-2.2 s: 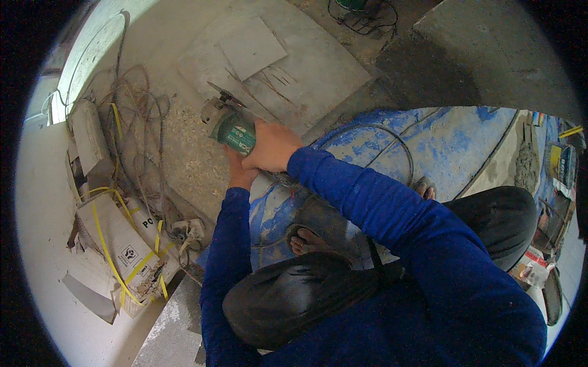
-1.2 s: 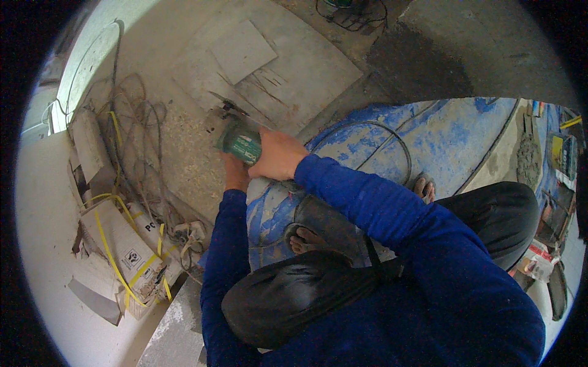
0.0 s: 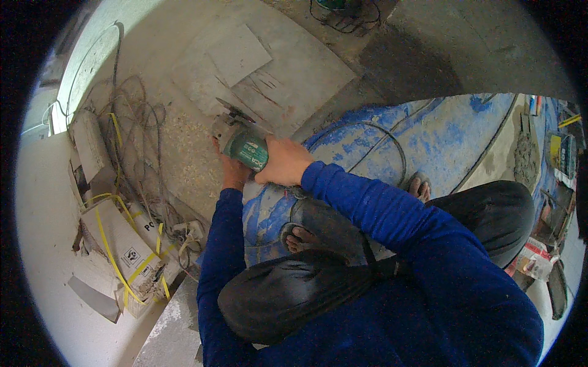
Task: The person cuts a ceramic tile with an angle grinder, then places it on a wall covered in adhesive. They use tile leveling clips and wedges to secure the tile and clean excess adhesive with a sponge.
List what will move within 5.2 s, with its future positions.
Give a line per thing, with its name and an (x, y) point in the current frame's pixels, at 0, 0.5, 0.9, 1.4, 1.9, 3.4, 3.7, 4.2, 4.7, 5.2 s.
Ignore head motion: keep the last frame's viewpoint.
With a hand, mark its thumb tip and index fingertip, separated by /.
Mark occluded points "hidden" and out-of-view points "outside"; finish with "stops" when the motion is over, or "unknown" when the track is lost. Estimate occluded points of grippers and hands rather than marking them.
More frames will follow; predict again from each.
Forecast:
green angle grinder: (245, 147) (250, 149) (253, 152) (256, 152) (259, 154) (270, 161) (278, 165) (296, 123) (294, 86) (307, 47)
narrow white tile strip: hidden hidden hidden (225, 112) (228, 113) (233, 118) (237, 120) (230, 132) (230, 132) (227, 121)
left hand: (255, 151)/(247, 133) (251, 146)/(243, 130) (250, 143)/(242, 128) (253, 140)/(241, 123) (252, 140)/(232, 119) (235, 145)/(226, 116) (240, 141)/(224, 115) (294, 144)/(303, 133) (268, 128)/(252, 127) (246, 132)/(228, 129)
right hand: (262, 179)/(271, 150) (265, 181)/(274, 151) (269, 183)/(278, 154) (271, 184)/(279, 155) (274, 187)/(283, 159) (286, 192)/(294, 158) (292, 195)/(301, 161) (299, 160)/(324, 124) (291, 121)/(321, 96) (316, 76)/(334, 52)

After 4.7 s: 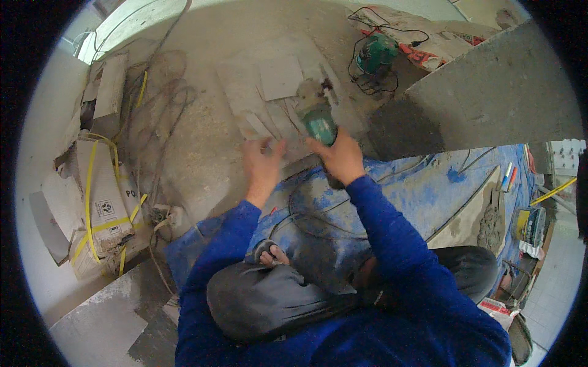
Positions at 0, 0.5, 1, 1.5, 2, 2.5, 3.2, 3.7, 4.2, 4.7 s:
green angle grinder: (319, 119) (334, 94) (333, 104) (351, 84) (351, 84) hidden hidden hidden hidden hidden
narrow white tile strip: (260, 128) (254, 126) (242, 160) hidden hidden hidden hidden hidden (575, 148) (562, 110)
left hand: (286, 145)/(269, 141) (260, 144)/(244, 136) (236, 179)/(242, 165) unknown
right hand: (308, 144)/(334, 135) (333, 120)/(353, 105) (335, 142)/(355, 123) unknown

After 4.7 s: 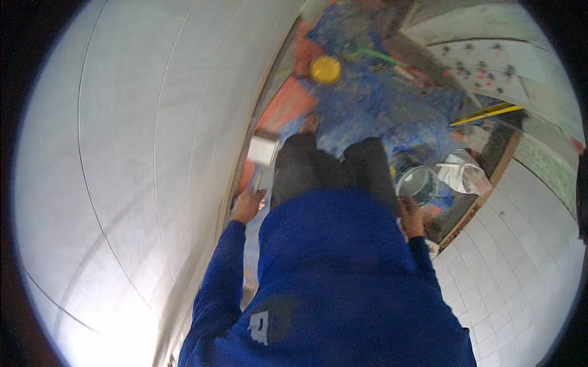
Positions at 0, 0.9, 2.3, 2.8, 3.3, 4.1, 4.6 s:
narrow white tile strip: (258, 184) (366, 46) (396, 2) outside outside outside outside
left hand: (265, 194)/(264, 194) (373, 55)/(360, 55) outside outside outside unknown
right hand: (399, 203)/(402, 199) (410, 145)/(408, 150) (383, 91)/(387, 97) (409, 83)/(412, 87) (408, 58)/(412, 60) stops

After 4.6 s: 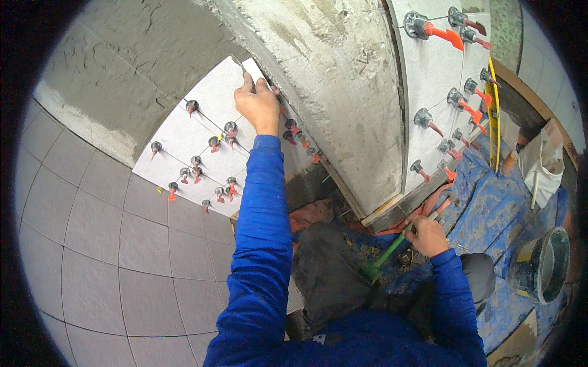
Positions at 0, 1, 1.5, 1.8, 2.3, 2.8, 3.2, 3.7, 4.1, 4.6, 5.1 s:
narrow white tile strip: (257, 77) (257, 92) (257, 87) (255, 80) (254, 71) stops
left hand: (260, 82)/(247, 75) (251, 103)/(246, 95) (245, 81)/(243, 69) (244, 75)/(234, 56) (248, 64)/(233, 52) (247, 62)/(237, 48) (259, 73)/(239, 48) (262, 78)/(236, 48) (262, 77)/(239, 50) (266, 82)/(241, 47) (268, 81)/(241, 46)
right hand: (408, 232)/(410, 225) (403, 232)/(406, 226) (403, 230)/(406, 223) (403, 230)/(406, 223) (402, 230)/(404, 222) stops

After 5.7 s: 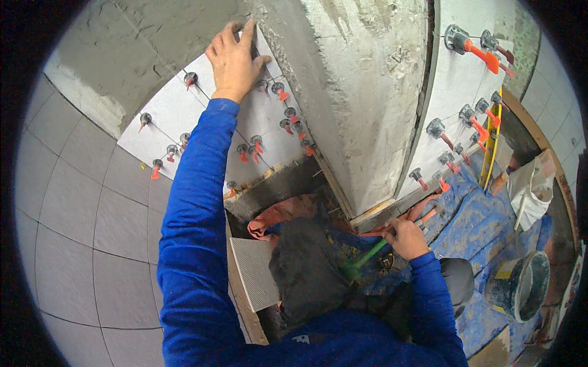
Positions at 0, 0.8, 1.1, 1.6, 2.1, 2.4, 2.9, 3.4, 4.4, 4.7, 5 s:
left hand: (270, 63)/(252, 19) (243, 31)/(238, 22) (250, 26)/(244, 25) (253, 26)/(244, 21) (253, 33)/(246, 24) (250, 30)/(243, 23) (244, 25)/(232, 25) (221, 40)/(216, 39) (206, 157)/(207, 141) (207, 170)/(207, 155) (221, 203)/(228, 197)
right hand: (387, 235)/(390, 227) (388, 241)/(392, 232) (388, 236)/(392, 229) (390, 237)/(393, 229) (388, 236)/(391, 229) (389, 235)/(392, 228) (389, 236)/(392, 229) (385, 231)/(388, 227) (496, 289)/(496, 288) (493, 292)/(493, 290) (493, 295)/(492, 293)

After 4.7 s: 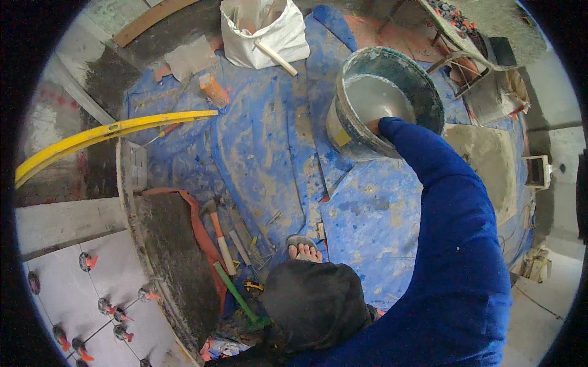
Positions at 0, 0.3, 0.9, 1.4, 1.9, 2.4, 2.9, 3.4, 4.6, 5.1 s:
blue sponge: hidden hidden hidden hidden hidden hidden (379, 108) (383, 92) (397, 92) (387, 44)
left hand: outside outside outside outside outside outside outside outside outside (239, 363)/(230, 356)
right hand: (364, 134)/(362, 128) (368, 136)/(366, 131) (365, 130)/(364, 128) (376, 126)/(374, 122) (386, 112)/(386, 108) (377, 107)/(379, 103) (373, 98)/(373, 99) (379, 96)/(371, 91) (394, 80)/(394, 86) (376, 47)/(382, 35)

